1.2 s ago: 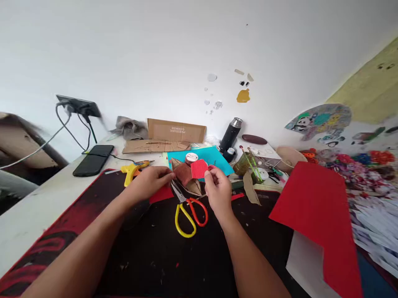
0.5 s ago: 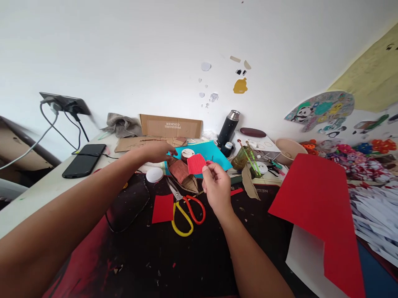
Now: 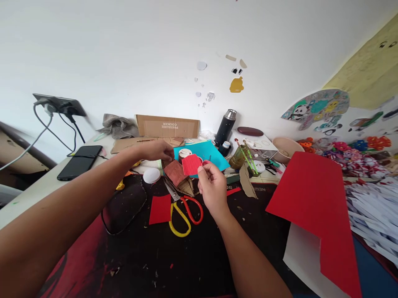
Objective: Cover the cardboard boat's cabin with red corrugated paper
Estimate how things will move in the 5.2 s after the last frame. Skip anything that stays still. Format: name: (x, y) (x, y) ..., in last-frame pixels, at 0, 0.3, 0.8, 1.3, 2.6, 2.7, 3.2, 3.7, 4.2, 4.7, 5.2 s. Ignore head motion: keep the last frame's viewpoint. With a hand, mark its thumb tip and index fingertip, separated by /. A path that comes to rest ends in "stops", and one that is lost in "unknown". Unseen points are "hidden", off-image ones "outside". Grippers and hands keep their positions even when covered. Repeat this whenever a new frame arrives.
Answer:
small red corrugated paper piece: (192, 165) (199, 162) (180, 169) (173, 175) (173, 176) (173, 175) (174, 174) (174, 176) (175, 176) stops
cardboard boat with brown cabin: (177, 176) (177, 155) (170, 158) (173, 168) (174, 171) (175, 171) (176, 171) stops
left hand: (170, 160)/(171, 161) (164, 150)/(162, 147) (165, 175)/(164, 168) (165, 183)/(165, 172) (168, 182)/(165, 175) (168, 182)/(165, 175) (166, 182)/(164, 173) (167, 182)/(165, 173) (168, 182)/(165, 173) (169, 183)/(167, 174) (161, 177)/(163, 171)
right hand: (199, 165)/(200, 177) (206, 164)/(206, 176) (188, 173)/(191, 183) (180, 178)/(182, 187) (178, 180)/(180, 188) (178, 181)/(181, 188) (180, 179)/(185, 187) (180, 179)/(186, 189) (180, 180)/(186, 188) (182, 179)/(185, 181) (183, 180)/(186, 185)

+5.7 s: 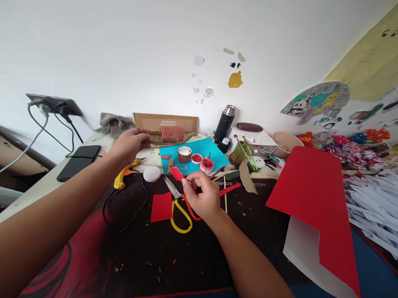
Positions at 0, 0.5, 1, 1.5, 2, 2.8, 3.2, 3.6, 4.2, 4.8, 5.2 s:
small red corrugated paper piece: (177, 173) (180, 173) (183, 169) (181, 171) (183, 156) (180, 163) (178, 166) (176, 166) stops
larger red corrugated paper piece: (162, 207) (162, 207) (162, 207) (159, 208) (165, 172) (161, 165) (164, 168) (163, 168) (161, 168) (166, 169) (166, 171)
cardboard boat with brown cabin: (170, 135) (174, 143) stops
left hand: (152, 138)/(150, 135) (158, 144)/(153, 140) (165, 209)/(162, 197) (162, 203)/(157, 200) (168, 169)/(163, 173) (169, 165)/(168, 165) (172, 168)/(178, 167) (173, 169)/(176, 167) (172, 169)/(174, 168) (176, 175)/(173, 172) (169, 165)/(169, 164)
right hand: (184, 179)/(186, 185) (186, 176)/(190, 181) (189, 170)/(194, 175) (185, 170)/(191, 177) (190, 153)/(194, 160) (185, 160)/(190, 167) (183, 162)/(188, 169) (181, 163)/(187, 170) (180, 164)/(183, 171) (181, 163)/(187, 173) (179, 164)/(186, 174)

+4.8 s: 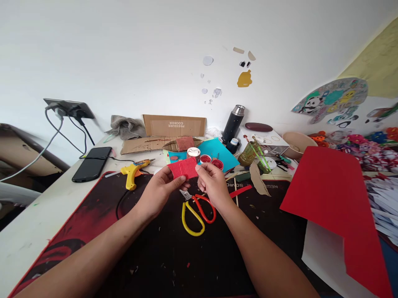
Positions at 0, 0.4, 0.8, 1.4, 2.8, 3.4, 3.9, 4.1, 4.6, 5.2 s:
small red corrugated paper piece: (190, 168) (187, 169) (180, 175) (180, 176) (180, 178) (178, 180) (178, 179) (179, 180) (178, 177) (178, 175)
larger red corrugated paper piece: (179, 171) (179, 173) (175, 183) (177, 184) (177, 186) (175, 188) (175, 187) (175, 188) (175, 184) (175, 183)
left hand: (189, 176)/(185, 173) (182, 167)/(181, 165) (185, 178)/(177, 184) (186, 177)/(181, 183) (188, 177)/(185, 176) (189, 177)/(184, 180) (185, 183)/(184, 180) (187, 179)/(185, 182) (186, 174)/(185, 178) (183, 176)/(183, 176)
right hand: (194, 164)/(199, 175) (192, 166)/(198, 175) (185, 174)/(190, 181) (185, 174)/(189, 179) (184, 175)/(190, 182) (182, 177)/(189, 184) (183, 176)/(190, 183) (183, 177)/(189, 183) (184, 174)/(187, 181) (186, 172)/(187, 180)

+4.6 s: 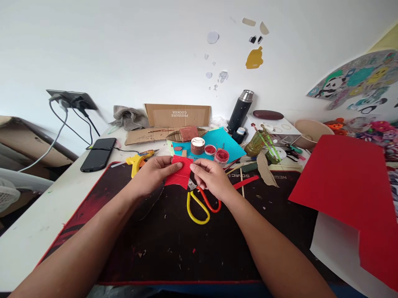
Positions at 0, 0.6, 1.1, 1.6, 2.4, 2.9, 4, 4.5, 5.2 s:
right hand: (188, 164)/(191, 171) (190, 162)/(191, 170) (190, 162)/(191, 170) (191, 161)/(192, 169) (183, 171)/(192, 175) (186, 170)/(190, 173) (184, 173)/(191, 176) (190, 162)/(194, 168) (189, 162)/(195, 170)

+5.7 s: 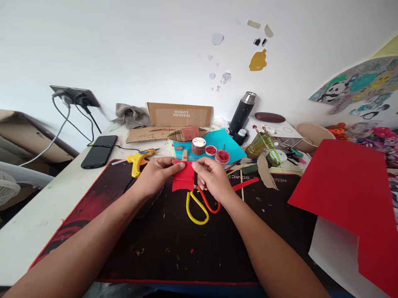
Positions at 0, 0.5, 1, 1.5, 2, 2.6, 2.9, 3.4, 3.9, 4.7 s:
small red corrugated paper piece: (185, 171) (184, 169) (183, 176) (181, 170) (181, 171) (177, 164) (171, 159) (164, 172) (181, 204) (178, 201)
larger red corrugated paper piece: (183, 178) (182, 177) (180, 184) (178, 179) (179, 178) (175, 172) (169, 166) (162, 181) (178, 213) (179, 208)
scissors with yellow and red handles: (196, 194) (196, 194) (196, 194) (196, 194) (196, 194) (196, 194) (196, 192) (208, 181) (210, 174) (210, 174)
red pencil: hidden hidden hidden hidden hidden (233, 193) (203, 236) (217, 208) (208, 204) (199, 203)
left hand: (190, 165)/(183, 171) (189, 166)/(183, 169) (189, 173)/(183, 175) (187, 170)/(182, 172) (188, 170)/(182, 172) (180, 159)/(175, 164) (173, 153)/(169, 158) (166, 166)/(161, 172) (186, 200)/(183, 204) (166, 210)/(178, 206)
right hand: (190, 162)/(195, 169) (190, 160)/(194, 167) (202, 178)/(203, 184) (232, 175)/(230, 175) (238, 167)/(234, 168) (235, 186)/(230, 184) (184, 233)/(194, 223) (204, 199)/(209, 202) (190, 199)/(195, 197) (190, 196)/(191, 198)

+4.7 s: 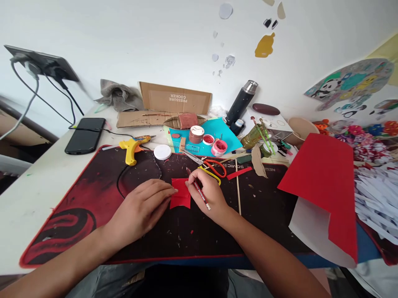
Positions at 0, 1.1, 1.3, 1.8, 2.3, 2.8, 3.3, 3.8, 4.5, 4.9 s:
small red corrugated paper piece: (180, 188) (180, 175) stops
larger red corrugated paper piece: (180, 195) (181, 181) stops
red pencil: (199, 190) (198, 176) (201, 171) (201, 163) (202, 168) stops
left hand: (168, 197)/(179, 193) (175, 187)/(184, 182) (173, 188)/(184, 182) (173, 193)/(183, 184) (173, 195)/(184, 185) stops
right hand: (190, 184)/(190, 185) (190, 167)/(188, 169) (192, 164)/(191, 165) (187, 159)/(183, 161) (190, 166)/(185, 165) stops

